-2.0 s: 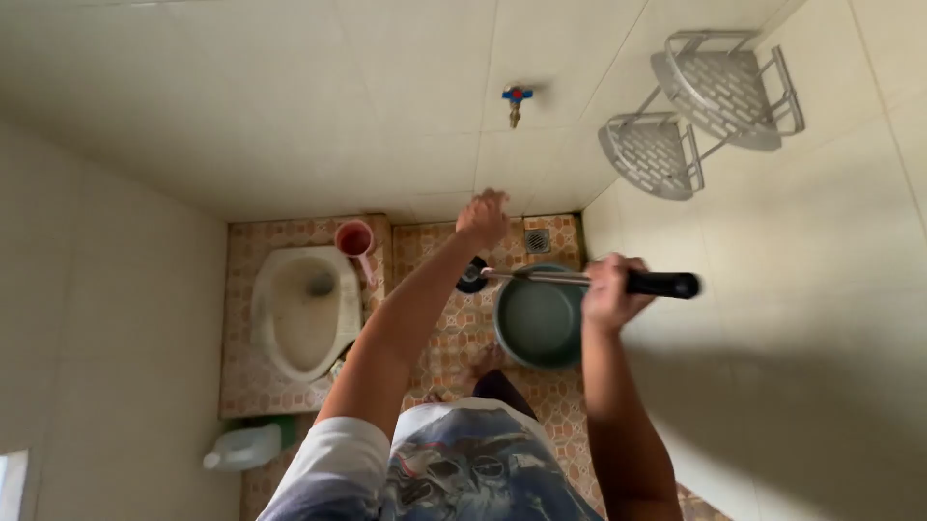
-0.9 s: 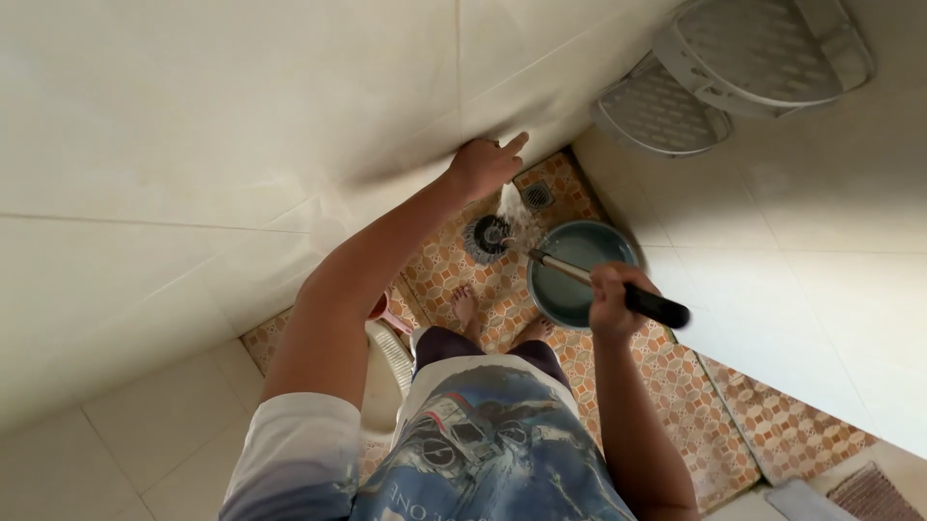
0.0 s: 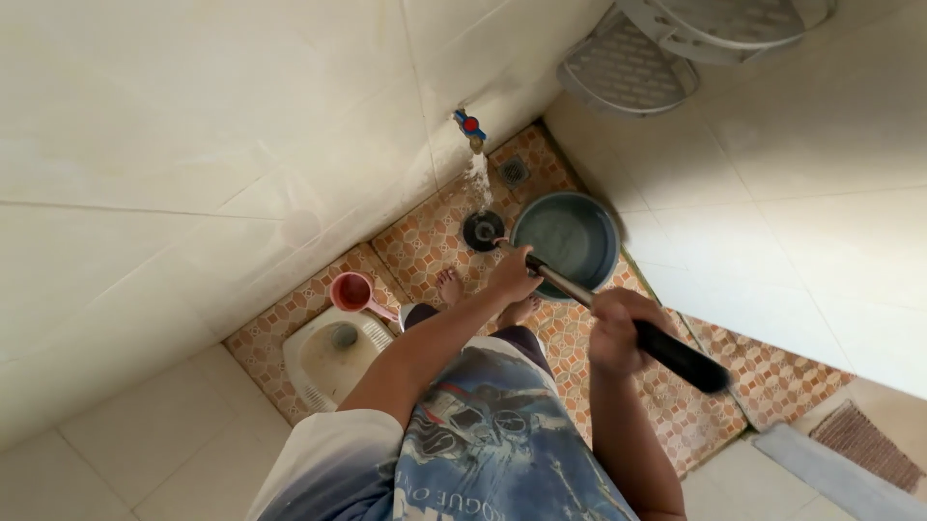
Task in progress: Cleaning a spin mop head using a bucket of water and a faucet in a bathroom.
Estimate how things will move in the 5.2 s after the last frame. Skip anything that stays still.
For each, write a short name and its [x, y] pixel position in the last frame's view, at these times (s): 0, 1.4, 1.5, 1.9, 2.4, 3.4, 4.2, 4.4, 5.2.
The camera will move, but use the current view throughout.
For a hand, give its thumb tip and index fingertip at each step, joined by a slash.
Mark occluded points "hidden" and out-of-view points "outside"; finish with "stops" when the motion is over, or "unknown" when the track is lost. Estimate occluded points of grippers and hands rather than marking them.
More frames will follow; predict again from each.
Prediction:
spin mop with metal pole and black grip: [565, 285] [552, 265] [548, 281] [537, 275] [543, 270] [537, 279] [541, 283] [552, 265] [534, 274]
left hand: [540, 277]/[529, 246] [532, 270]/[526, 241] [532, 271]/[531, 259] [522, 262]/[524, 253] [531, 268]/[525, 246] [526, 272]/[530, 266] [531, 272]/[529, 263] [531, 259]/[533, 251] [525, 277]/[524, 262]
right hand: [623, 305]/[621, 314] [579, 293]/[582, 299] [579, 298]/[579, 300] [585, 313]/[583, 314] [585, 312]/[601, 322] [576, 316]/[576, 321] [588, 325]/[593, 331] [594, 294]/[599, 296] [559, 317]/[570, 321]

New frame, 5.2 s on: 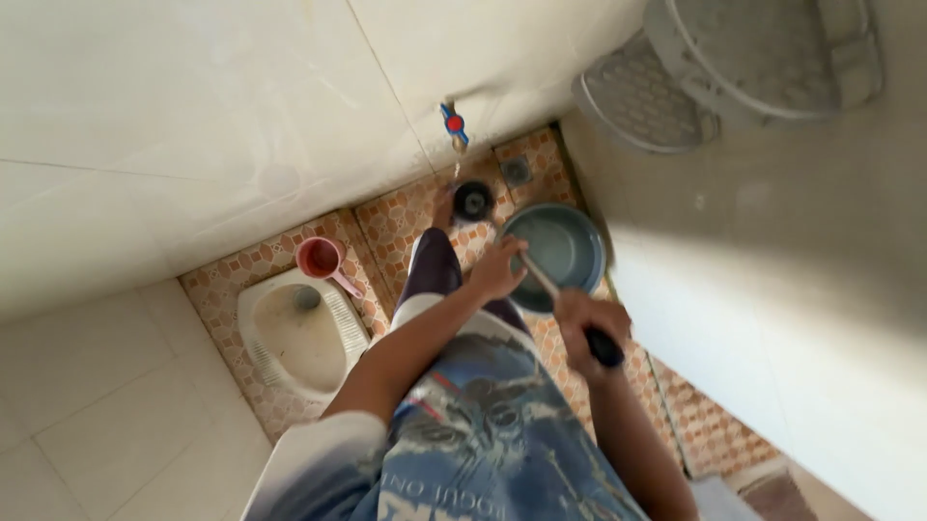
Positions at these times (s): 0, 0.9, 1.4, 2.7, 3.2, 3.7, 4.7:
spin mop with metal pole and black grip: [537, 274] [520, 265] [549, 254] [534, 282] [547, 262] [545, 264] [546, 288]
left hand: [522, 273]/[525, 258] [481, 197]/[479, 197] outside [516, 253]/[514, 246] [524, 272]/[527, 232] [525, 267]/[528, 236] [531, 254]/[525, 250]
right hand: [565, 326]/[573, 331] [545, 309]/[553, 317] [587, 325]/[591, 324] [593, 374]/[603, 379] [585, 315]/[589, 324] [581, 329]/[585, 332] [613, 349]/[614, 352]

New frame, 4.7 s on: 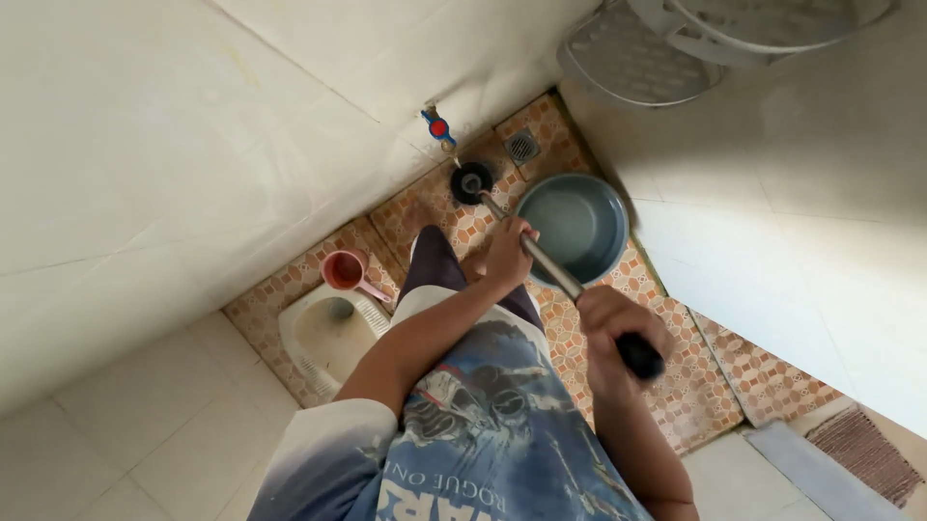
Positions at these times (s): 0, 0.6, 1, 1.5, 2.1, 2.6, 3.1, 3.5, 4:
spin mop with metal pole and black grip: [547, 265] [534, 274] [527, 260] [548, 269] [548, 262] [541, 256] [542, 261] [547, 267] [552, 235]
left hand: [538, 232]/[531, 229] [519, 240]/[522, 236] [519, 239]/[514, 228] [538, 250]/[536, 242] [536, 246]/[529, 238] [531, 241]/[533, 234] [530, 243]/[537, 232] [539, 238]/[531, 236] [541, 230]/[538, 221]
right hand: [601, 319]/[606, 321] [556, 321]/[566, 322] [581, 314]/[587, 312] [587, 324]/[599, 319] [618, 322]/[616, 335] [567, 292]/[572, 290] [570, 328]/[587, 333] [610, 333]/[609, 339] [582, 281]/[585, 280]

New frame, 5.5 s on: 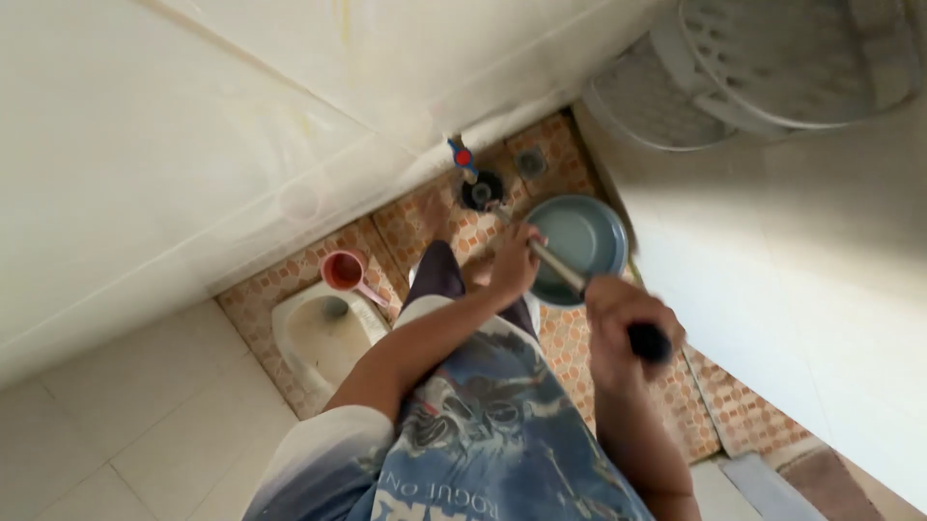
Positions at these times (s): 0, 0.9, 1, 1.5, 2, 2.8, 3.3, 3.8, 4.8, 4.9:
spin mop with metal pole and black grip: [556, 265] [537, 277] [537, 266] [532, 277] [541, 265] [529, 270] [533, 288] [565, 268] [585, 272] [593, 268]
left hand: [543, 241]/[538, 233] [531, 255]/[529, 249] [532, 245]/[527, 247] [529, 251]/[522, 248] [529, 245]/[522, 237] [524, 233]/[519, 240] [528, 243]/[527, 238] [540, 270]/[542, 231] [566, 272]/[562, 245] [568, 273]/[571, 238]
right hand: [616, 292]/[625, 301] [572, 323]/[585, 331] [557, 331]/[576, 338] [572, 327]/[580, 334] [594, 326]/[598, 327] [558, 316]/[561, 311] [572, 387]/[577, 390] [615, 324]/[624, 339] [658, 337]/[663, 338] [665, 341]/[668, 340]

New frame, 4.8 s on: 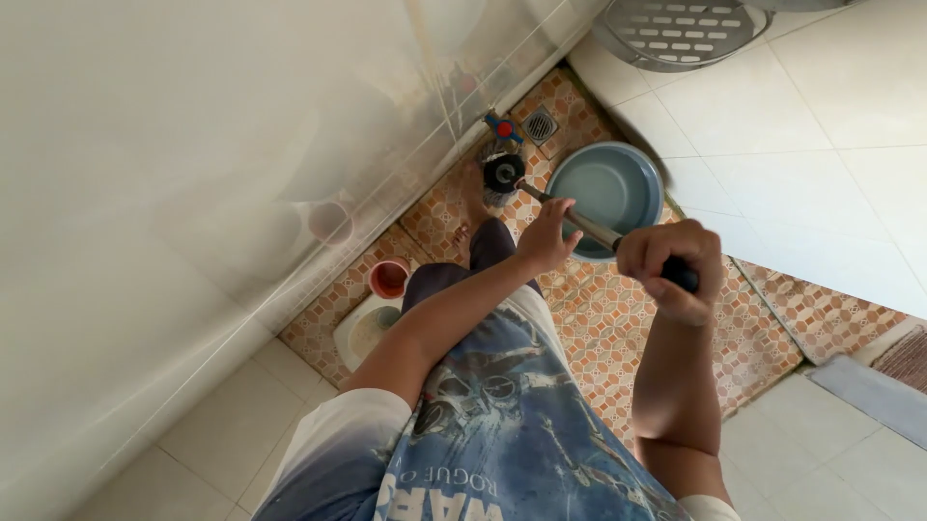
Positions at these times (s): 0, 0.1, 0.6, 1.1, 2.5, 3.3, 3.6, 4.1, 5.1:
right hand: [655, 277]/[663, 277] [664, 280]/[670, 279] [696, 286]/[677, 294] [663, 261]/[663, 267] [649, 253]/[654, 248] [662, 223]/[654, 239] [665, 258]/[663, 264] [653, 284]/[668, 299] [613, 243]/[617, 245]

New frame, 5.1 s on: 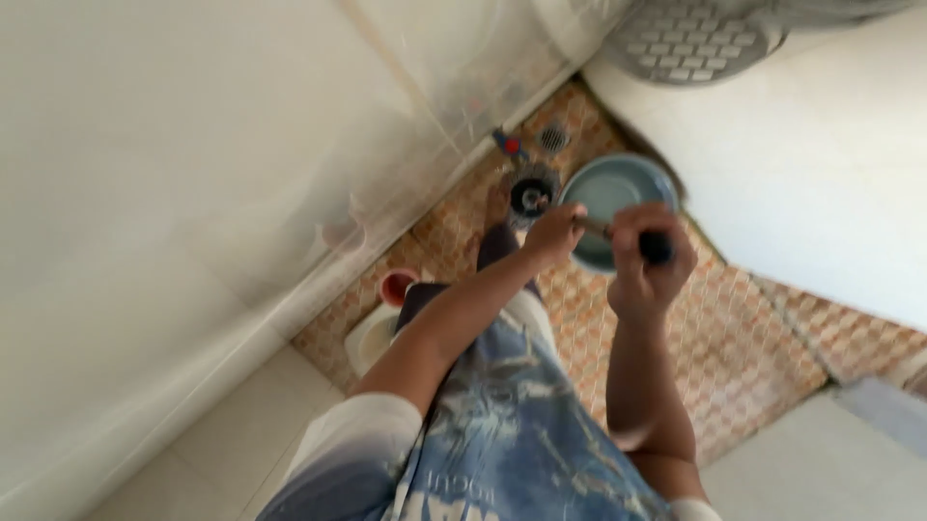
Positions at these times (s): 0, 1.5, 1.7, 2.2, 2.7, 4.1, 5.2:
spin mop with metal pole and black grip: [591, 224] [575, 235] [577, 234] [578, 221] [572, 230] [574, 215] [575, 237]
left hand: [582, 222]/[585, 207] [571, 224]/[568, 208] [569, 225]/[565, 214] [570, 226]/[567, 205] [563, 225]/[563, 211] [563, 228]/[565, 211] [570, 226]/[566, 216]
right hand: [612, 226]/[616, 229] [607, 262]/[613, 272] [615, 243]/[618, 249] [613, 254]/[623, 265] [603, 264]/[608, 270] [597, 255]/[610, 266] [629, 288]/[633, 286]

